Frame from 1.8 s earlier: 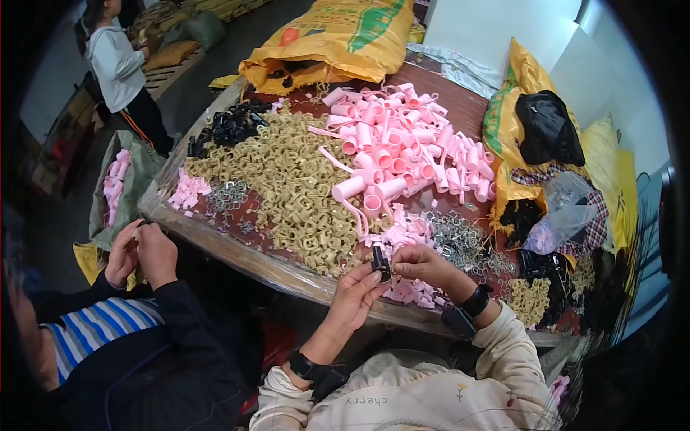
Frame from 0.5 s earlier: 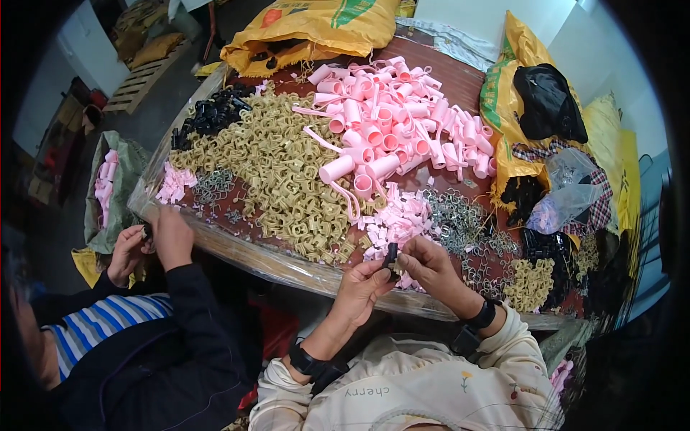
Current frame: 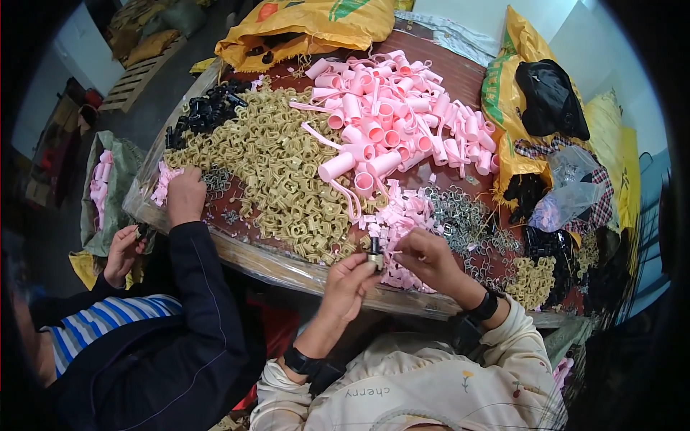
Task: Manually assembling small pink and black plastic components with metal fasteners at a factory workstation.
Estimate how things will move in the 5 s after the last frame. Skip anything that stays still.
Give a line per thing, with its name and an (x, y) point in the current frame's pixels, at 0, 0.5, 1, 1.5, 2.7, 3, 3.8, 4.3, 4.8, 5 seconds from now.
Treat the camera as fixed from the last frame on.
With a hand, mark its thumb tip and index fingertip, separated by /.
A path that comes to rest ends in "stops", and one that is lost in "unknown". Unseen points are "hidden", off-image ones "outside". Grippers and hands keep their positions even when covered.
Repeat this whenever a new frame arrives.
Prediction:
black plastic lock core: (374, 251) (359, 238) (374, 238) (390, 243) (369, 232) (383, 252) hidden hidden hidden hidden
pink tube casing with strap: (364, 184) (364, 184) (364, 184) (364, 184) (410, 219) (414, 250) (456, 293) (570, 360) hidden hidden
black plastic lock core: hidden hidden hidden hidden hidden hidden hidden hidden (511, 206) (470, 211)
left hand: (373, 264)/(377, 255) (360, 255)/(358, 245) (372, 253)/(374, 241) (387, 257)/(391, 246) (357, 239)/(361, 228) (385, 257)/(389, 243) (435, 271)/(429, 243) (506, 232)/(516, 220) (514, 214)/(513, 207) (475, 207)/(474, 206)
right hand: (396, 255)/(403, 254) (394, 245)/(395, 240) (405, 242)/(401, 240) (400, 259)/(400, 248) (425, 217)/(412, 211) (423, 230)/(411, 249) (453, 299)/(444, 264) (571, 354)/(586, 347) (565, 322)/(577, 307) (518, 297)/(524, 282)

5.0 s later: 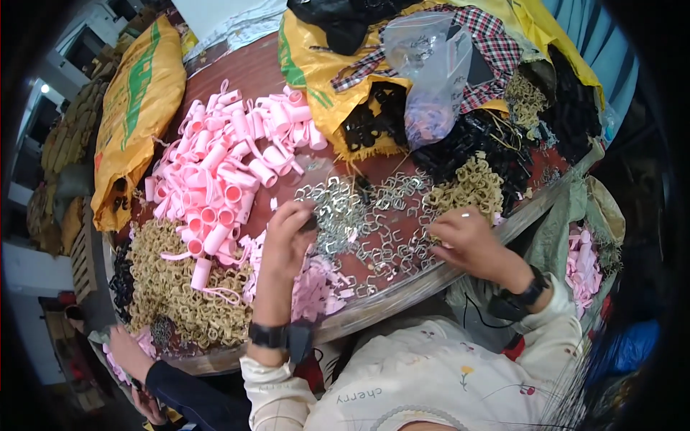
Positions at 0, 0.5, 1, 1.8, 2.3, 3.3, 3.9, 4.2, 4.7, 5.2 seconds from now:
black plastic lock core: (307, 221) (279, 291) (298, 290) (316, 284) (331, 283) (336, 286) (330, 283) (330, 279) (313, 281) (304, 289)
left hand: (308, 214)/(311, 210) (279, 294)/(271, 264) (317, 292)/(269, 259) (333, 288)/(328, 278) (333, 290)/(335, 269) (336, 296)/(348, 286) (326, 291)/(334, 280) (324, 288)/(334, 274) (306, 294)/(317, 275) (295, 300)/(310, 282)
right hand: (442, 249)/(437, 231) (374, 259)/(370, 252) (385, 257)/(382, 253) (389, 248)/(388, 244) (378, 264)/(377, 259) (347, 298)/(348, 294) (382, 230)/(379, 223) (358, 253)/(357, 251) (329, 277)/(325, 273) (328, 277)/(334, 278)

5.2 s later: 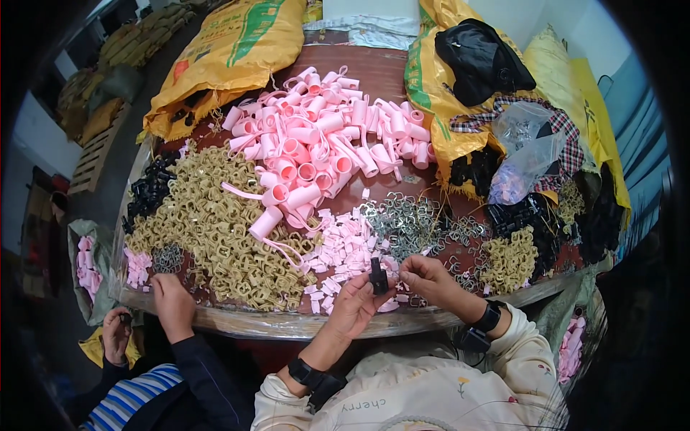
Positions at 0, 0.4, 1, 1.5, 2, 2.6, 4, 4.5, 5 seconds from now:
black plastic lock core: (378, 277) (381, 280) (381, 283) (382, 284) (321, 283) (324, 280) (313, 274) (321, 276) (339, 277)
tan plastic clip: hidden hidden hidden hidden hidden hidden (315, 282) (324, 281) (340, 282)
left hand: (368, 284)/(383, 273) (370, 288)/(386, 275) (370, 291)/(383, 280) (373, 293)/(383, 285) (315, 295)/(321, 284) (314, 291)/(323, 280) (314, 284)/(314, 276) (318, 285)/(324, 278) (334, 287)/(340, 278)
right hand: (401, 275)/(403, 278) (398, 282)/(396, 282) (391, 288)/(395, 283) (391, 296)/(395, 290) (330, 255)/(328, 245) (351, 251)/(345, 245) (355, 271)/(356, 267) (352, 259)/(354, 264) (348, 277)/(350, 270)

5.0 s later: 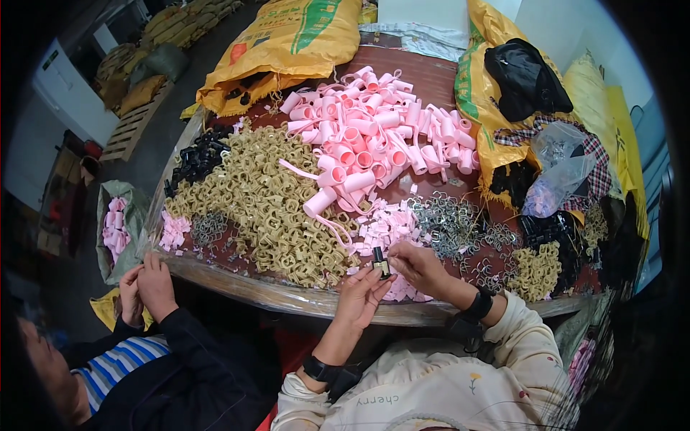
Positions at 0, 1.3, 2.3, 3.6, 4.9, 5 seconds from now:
black plastic lock core: (381, 263) (384, 263) (394, 265) (372, 246) hidden hidden
tan plastic clip: (382, 268) (385, 269) (392, 273) (365, 253) hidden hidden
pink tube casing with strap: hidden hidden hidden (398, 239) (472, 308) (480, 311)
left hand: (375, 272)/(382, 265) (381, 273)/(386, 264) (386, 275)/(395, 270) (360, 252)/(363, 239) (454, 298)/(447, 259) (462, 302)/(455, 263)
right hand: (391, 263)/(393, 257) (403, 268)/(401, 263) (398, 284)/(403, 280) (404, 246)/(396, 222) (462, 328)/(458, 289) (469, 330)/(467, 291)

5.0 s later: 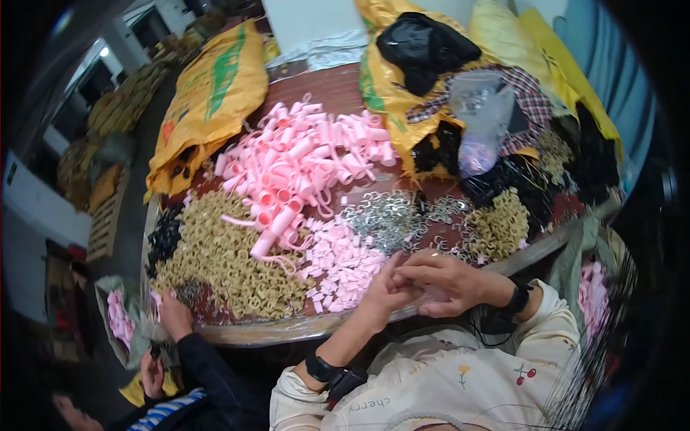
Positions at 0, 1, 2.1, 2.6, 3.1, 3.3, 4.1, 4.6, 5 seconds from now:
black plastic lock core: hidden (418, 168) (359, 284) (390, 251) (391, 250) (388, 250) (389, 250) (385, 249) (402, 256)
left hand: (414, 289)/(401, 255) (423, 171)/(419, 162) (345, 280)/(351, 264) (403, 253)/(398, 255) (400, 249)/(394, 252) (400, 250)/(396, 252) (401, 248)/(395, 250) (399, 245)/(400, 253) (409, 254)/(405, 254)
right hand: (422, 314)/(403, 280) (531, 194)/(519, 191) (407, 257)/(409, 255) (407, 247)/(404, 241) (408, 249)/(405, 244) (413, 250)/(410, 245) (405, 244)/(404, 239) (406, 252)/(408, 249) (414, 248)/(414, 247)

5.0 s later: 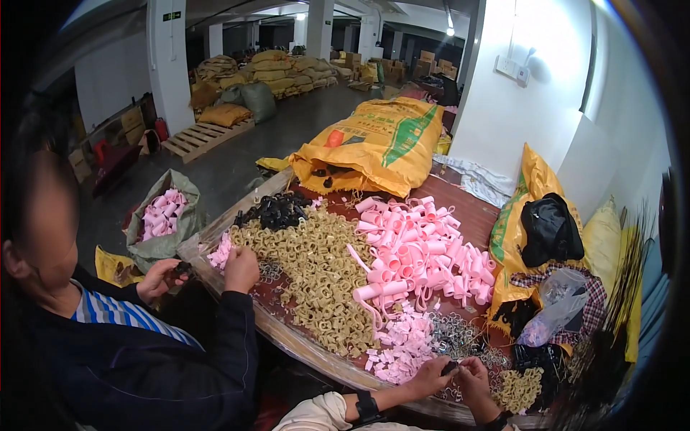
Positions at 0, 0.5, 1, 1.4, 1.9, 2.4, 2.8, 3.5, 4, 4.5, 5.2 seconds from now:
black plastic lock core: (450, 367) (441, 356) (441, 361) (448, 369) (446, 368) (435, 363) (433, 371) (427, 373) (426, 370) (423, 368) (429, 369)
left hand: (457, 369)/(453, 367) (453, 360)/(450, 365) (453, 365)/(448, 370) (458, 372)/(455, 376) (456, 371)/(454, 376) (437, 357)/(443, 360) (426, 365)/(435, 368) (421, 372)/(427, 372) stops
right hand: (462, 366)/(462, 366) (460, 370)/(462, 367) (456, 373)/(458, 371) (462, 381)/(465, 377) (460, 377)/(464, 375) (454, 376)/(458, 373) (439, 379)/(442, 375) (434, 380)/(438, 376) (473, 378)/(478, 372) (476, 387)/(481, 381) (465, 371)/(463, 378)

